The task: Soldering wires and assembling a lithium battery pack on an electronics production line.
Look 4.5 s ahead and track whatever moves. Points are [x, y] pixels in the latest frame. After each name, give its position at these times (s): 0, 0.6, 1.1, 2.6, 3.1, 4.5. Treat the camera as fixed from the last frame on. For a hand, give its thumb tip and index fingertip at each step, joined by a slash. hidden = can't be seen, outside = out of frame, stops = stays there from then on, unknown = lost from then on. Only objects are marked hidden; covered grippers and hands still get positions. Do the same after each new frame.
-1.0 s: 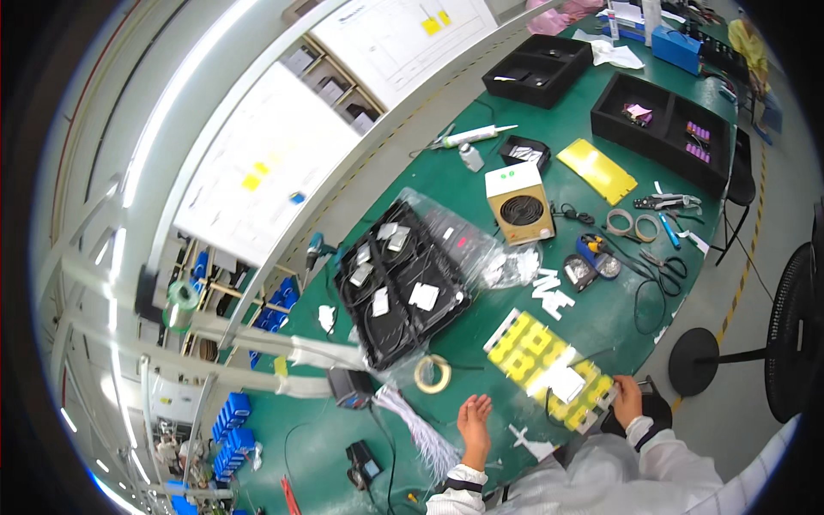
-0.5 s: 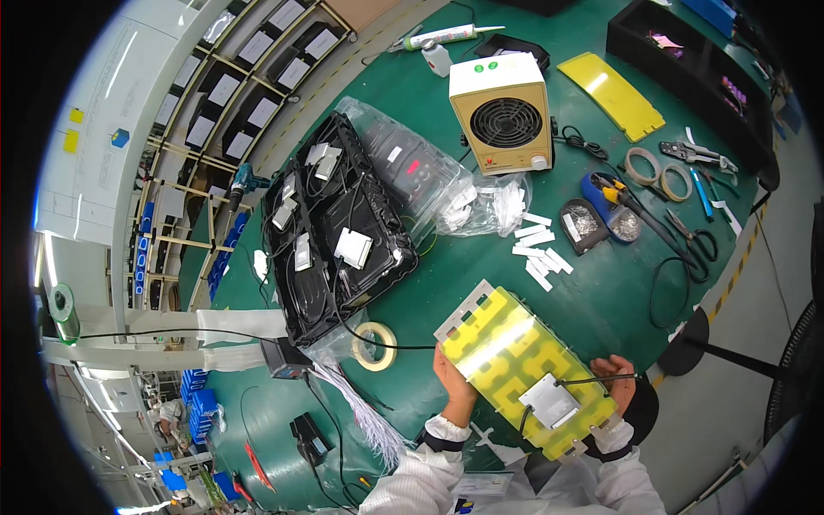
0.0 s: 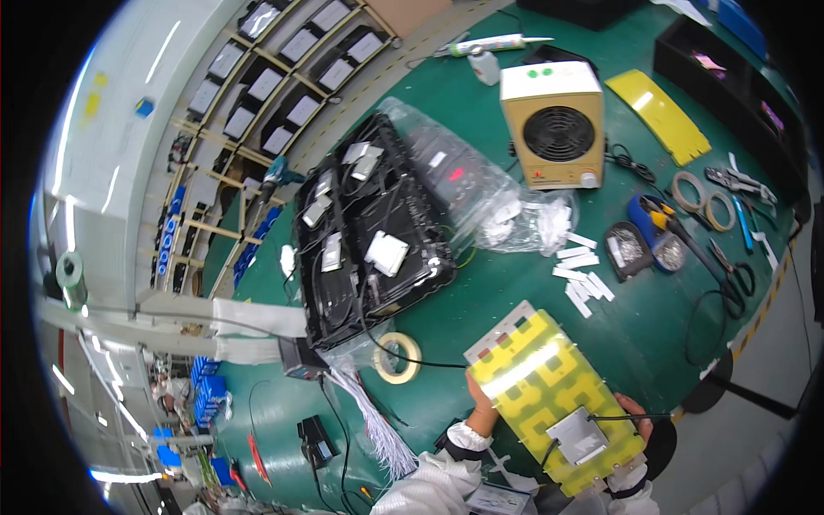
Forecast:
yellow lithium battery pack: [555, 399] [533, 422] [389, 492] [256, 485] [276, 475] [272, 505]
left hand: [469, 366]/[488, 350] [498, 368]/[503, 355] [392, 434]/[384, 418] [300, 489]/[306, 476] [323, 492]/[331, 480] outside
right hand: [625, 420]/[622, 406] [632, 389]/[624, 381] [535, 399]/[532, 393] [310, 484]/[309, 480] [308, 475]/[312, 466] outside

